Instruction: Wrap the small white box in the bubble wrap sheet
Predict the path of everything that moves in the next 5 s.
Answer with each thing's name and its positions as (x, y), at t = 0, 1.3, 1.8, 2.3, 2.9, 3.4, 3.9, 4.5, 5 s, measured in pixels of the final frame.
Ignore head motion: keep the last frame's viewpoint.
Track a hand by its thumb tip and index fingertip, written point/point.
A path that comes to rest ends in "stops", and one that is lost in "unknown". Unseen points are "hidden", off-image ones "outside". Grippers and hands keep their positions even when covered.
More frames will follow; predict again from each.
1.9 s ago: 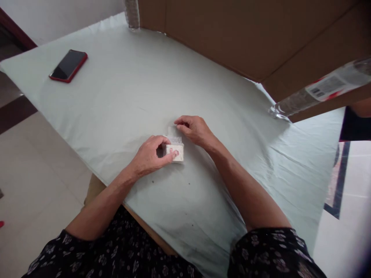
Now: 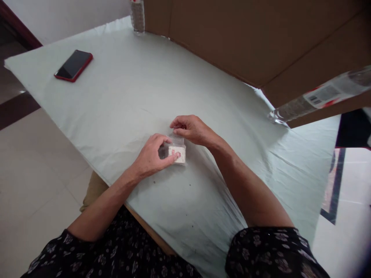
left hand: (176, 154)/(171, 143) (170, 159)/(173, 145) (170, 159)/(173, 145) (169, 156)/(167, 125) (152, 149)/(154, 122) (158, 152)/(161, 126) (166, 159)/(171, 131) (173, 156)/(169, 130) (175, 162)/(175, 132)
right hand: (175, 131)/(171, 130) (178, 148)/(173, 152) (179, 166)/(178, 138) (176, 157)/(175, 133) (207, 132)/(207, 124) (197, 139)/(193, 136) (180, 150)/(176, 149) (179, 142)/(175, 146) (189, 134)/(185, 137)

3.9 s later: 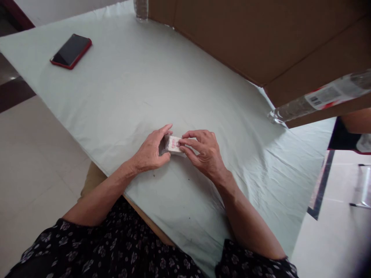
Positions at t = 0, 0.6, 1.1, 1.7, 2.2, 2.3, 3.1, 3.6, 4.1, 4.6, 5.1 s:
small white box with red logo: (176, 144) (176, 144) (179, 149) (180, 151) (181, 155) (180, 155) (179, 151) (177, 148) (175, 148) (174, 148) (180, 147)
bubble wrap sheet: (174, 144) (174, 144) (179, 145) (181, 144) (186, 137) (187, 138) (185, 135) (184, 136) (182, 136) (185, 144) (177, 144)
left hand: (167, 153)/(173, 125) (174, 150)/(172, 124) (175, 157)/(178, 126) (174, 159)/(175, 125) (179, 159)/(177, 131) (178, 156)/(179, 137) (173, 144)/(172, 128) (163, 138)/(163, 135) (154, 135)/(159, 127) (167, 147)/(173, 140) (160, 157)/(161, 142)
right hand: (182, 145)/(178, 143) (181, 137)/(177, 140) (193, 128)/(188, 132) (192, 134)/(190, 124) (200, 121)/(200, 128) (201, 119)/(201, 126) (207, 131)/(205, 135) (191, 137)/(190, 133) (186, 154)/(177, 151) (182, 185)/(174, 185) (183, 154)/(181, 138)

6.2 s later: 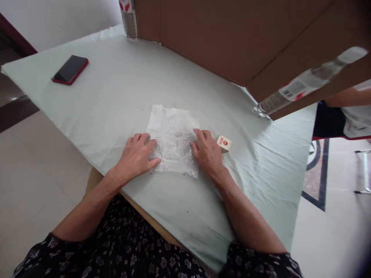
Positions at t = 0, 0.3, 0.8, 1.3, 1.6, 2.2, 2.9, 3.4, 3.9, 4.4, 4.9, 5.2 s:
small white box with red logo: (223, 144) (223, 144) (221, 144) (179, 143) (171, 144) stops
bubble wrap sheet: (173, 141) (174, 139) (173, 141) (171, 140) (171, 140) (171, 140) (172, 139) (172, 138) (171, 132) stops
left hand: (156, 157)/(155, 143) (161, 159)/(169, 146) (162, 162)/(168, 145) (162, 163)/(166, 135) (163, 163)/(166, 134) (162, 164)/(167, 135) (155, 166)/(162, 166) (157, 162)/(164, 160) (163, 153)/(164, 154) (169, 143)/(168, 145) stops
right hand: (194, 142)/(192, 130) (175, 156)/(175, 142) (213, 145)/(214, 131) (179, 149)/(173, 134) (174, 152)/(169, 138) (176, 151)/(173, 138) (175, 151)/(172, 138) (174, 149)/(172, 136) (179, 167)/(177, 145) (178, 144)/(181, 146) (175, 143)/(179, 146) (174, 143)/(179, 145)

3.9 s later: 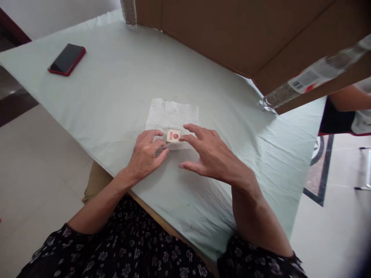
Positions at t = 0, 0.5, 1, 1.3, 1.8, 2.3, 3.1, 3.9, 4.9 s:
left hand: (165, 147)/(165, 148) (171, 137)/(170, 138) (172, 136)/(169, 139) (171, 136)/(169, 139) (171, 137)/(169, 138) (171, 136)/(170, 137) (152, 136)/(151, 129) (155, 136)/(154, 132) (163, 134)/(160, 135)
right hand: (181, 162)/(179, 139) (180, 138)/(183, 140) (177, 137)/(181, 140) (176, 136)/(181, 139) (179, 137)/(181, 137) (180, 140)/(176, 143) (173, 143)/(167, 142) stops

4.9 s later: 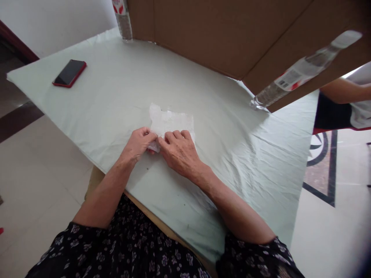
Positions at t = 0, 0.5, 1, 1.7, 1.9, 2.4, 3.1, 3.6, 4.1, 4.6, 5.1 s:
bubble wrap sheet: (171, 128) (176, 127) (177, 132) (177, 132) (177, 132) (171, 130) (171, 127) (171, 131) (171, 130) (170, 133) (171, 145)
left hand: (157, 136)/(154, 137) (159, 142)/(165, 139) (164, 142)/(169, 142) (167, 144)/(171, 145) (167, 145)/(172, 145) (166, 145)/(173, 134) (169, 144)/(169, 140) (168, 144)/(172, 136) (169, 144)/(175, 138) (168, 143)/(162, 127) (170, 144)/(165, 143)
right hand: (166, 145)/(161, 142) (170, 147)/(167, 149) (197, 144)/(199, 138) (182, 141)/(192, 122) (182, 139)/(192, 120) (174, 135)/(183, 119) (181, 140)/(174, 127) (172, 122)/(178, 117) (173, 121)/(180, 126) (172, 124)/(172, 125) (173, 144)/(170, 145)

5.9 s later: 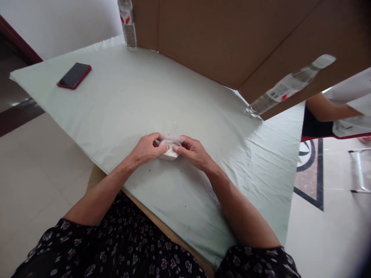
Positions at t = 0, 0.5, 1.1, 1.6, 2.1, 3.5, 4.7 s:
small white box with red logo: (169, 151) (168, 151) (167, 151) (166, 153) (168, 153) (165, 149) (166, 143)
left hand: (166, 146)/(165, 145) (168, 141)/(167, 135) (168, 148)/(163, 128) (165, 148)/(163, 127) (167, 148)/(165, 128) (165, 138)/(168, 140) (155, 135)/(159, 132)
right hand: (172, 147)/(171, 146) (169, 150)/(170, 134) (169, 149)/(173, 133) (177, 138)/(176, 130) (169, 130)/(172, 135) (168, 142)/(164, 145) (168, 156)/(167, 127)

